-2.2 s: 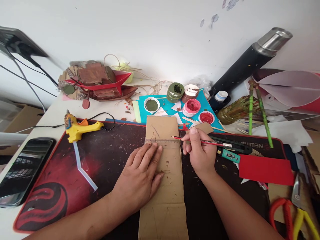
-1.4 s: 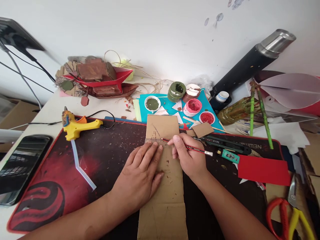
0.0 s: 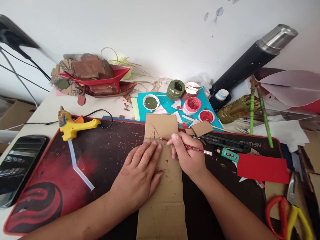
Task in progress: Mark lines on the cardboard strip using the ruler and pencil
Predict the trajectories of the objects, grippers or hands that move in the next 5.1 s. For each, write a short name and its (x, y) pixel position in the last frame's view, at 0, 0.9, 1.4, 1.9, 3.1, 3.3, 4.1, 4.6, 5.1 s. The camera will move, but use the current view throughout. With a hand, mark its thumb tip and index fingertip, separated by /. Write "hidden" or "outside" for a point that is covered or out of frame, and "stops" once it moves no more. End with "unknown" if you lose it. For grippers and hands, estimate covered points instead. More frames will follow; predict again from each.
clear plastic ruler: (164, 142) (164, 142) (164, 142) (166, 144) (167, 177) (160, 190) (162, 209) (155, 186) (162, 188)
red pencil: (186, 146) (186, 146) (186, 146) (201, 144) (216, 155) (211, 156) (193, 161) (193, 162) (196, 162)
brown cardboard strip: (162, 175) (162, 175) (162, 175) (162, 175) (162, 175) (162, 175) (163, 176) (157, 165) (160, 167)
left hand: (159, 167)/(161, 146) (158, 168)/(162, 147) (159, 168)/(161, 147) (159, 168)/(161, 148) (147, 188)/(155, 174) (141, 192)/(154, 180) (145, 206)/(157, 190) (141, 183)/(154, 169) (150, 192)/(158, 175)
right hand: (172, 134)/(167, 146) (173, 134)/(167, 146) (173, 134)/(168, 146) (191, 130)/(181, 142) (208, 143)/(191, 149) (203, 145)/(188, 151) (180, 150)/(173, 158) (180, 151)/(173, 159) (185, 152)/(176, 158)

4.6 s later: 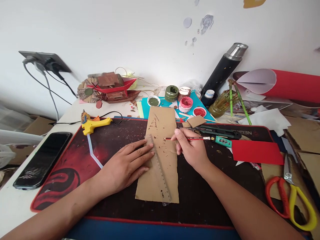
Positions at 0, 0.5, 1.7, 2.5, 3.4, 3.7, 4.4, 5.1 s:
clear plastic ruler: (158, 168) (165, 172) (156, 157) stops
red pencil: (187, 139) (190, 138) (181, 138) stops
brown cardboard strip: (159, 153) (163, 155) (165, 161) stops
left hand: (147, 166)/(157, 153) (155, 176)/(160, 160) (150, 163)/(152, 146) stops

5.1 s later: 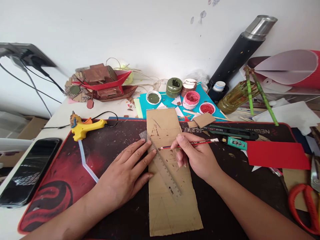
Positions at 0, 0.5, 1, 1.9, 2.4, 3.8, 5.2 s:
red pencil: (188, 144) (188, 144) (188, 144) (188, 144) (188, 144) (185, 144) (167, 139)
right hand: (175, 133)/(172, 149) (176, 133)/(172, 149) (175, 134)/(173, 150) (175, 134)/(172, 149) (175, 134)/(172, 150) (172, 133)/(169, 148) (154, 130)/(152, 142)

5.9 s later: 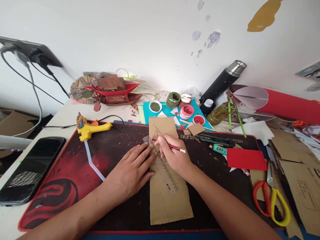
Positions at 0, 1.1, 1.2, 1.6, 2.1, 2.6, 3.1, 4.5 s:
clear plastic ruler: (159, 164) (160, 164) (160, 164) (159, 165) (161, 181) (161, 183) (166, 183) (154, 166)
red pencil: (169, 145) (178, 160) (179, 160) (189, 149) (192, 141) (191, 143) (193, 149) (189, 146)
left hand: (153, 170)/(158, 154) (153, 170)/(158, 153) (153, 170)/(158, 153) (152, 170)/(157, 155) (154, 175)/(158, 167) (155, 177)/(160, 170) (159, 183)/(166, 171) (154, 162)/(162, 150)
right hand: (159, 137)/(155, 147) (168, 151)/(163, 162) (168, 151)/(163, 162) (181, 138)/(173, 149) (187, 129)/(178, 139) (185, 132)/(177, 142) (188, 137)/(177, 147) (184, 135)/(174, 145)

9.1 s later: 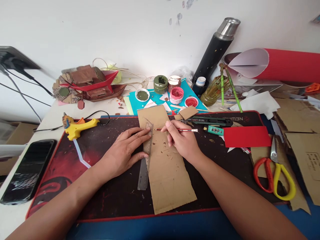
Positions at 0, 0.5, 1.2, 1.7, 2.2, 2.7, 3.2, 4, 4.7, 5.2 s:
clear plastic ruler: (146, 154) (146, 154) (146, 155) (146, 155) (146, 154) (146, 155) (146, 155) (145, 155) (167, 173) (176, 157)
red pencil: (177, 130) (177, 130) (173, 135) (172, 135) (169, 137) (169, 145) (170, 149) (182, 132) (190, 126) (190, 127)
left hand: (148, 154)/(153, 136) (149, 154)/(154, 136) (149, 154)/(153, 137) (149, 154)/(153, 136) (149, 153)/(153, 136) (149, 153)/(153, 136) (148, 153)/(153, 137) (148, 154)/(153, 136) (162, 172)/(162, 152) (164, 158)/(162, 148)
right hand: (165, 120)/(162, 133) (165, 120)/(162, 133) (161, 127)/(159, 135) (160, 129)/(158, 138) (159, 131)/(158, 140) (156, 135)/(157, 146) (154, 139)/(158, 153) (171, 120)/(167, 135) (182, 112)/(174, 127) (182, 112)/(173, 127)

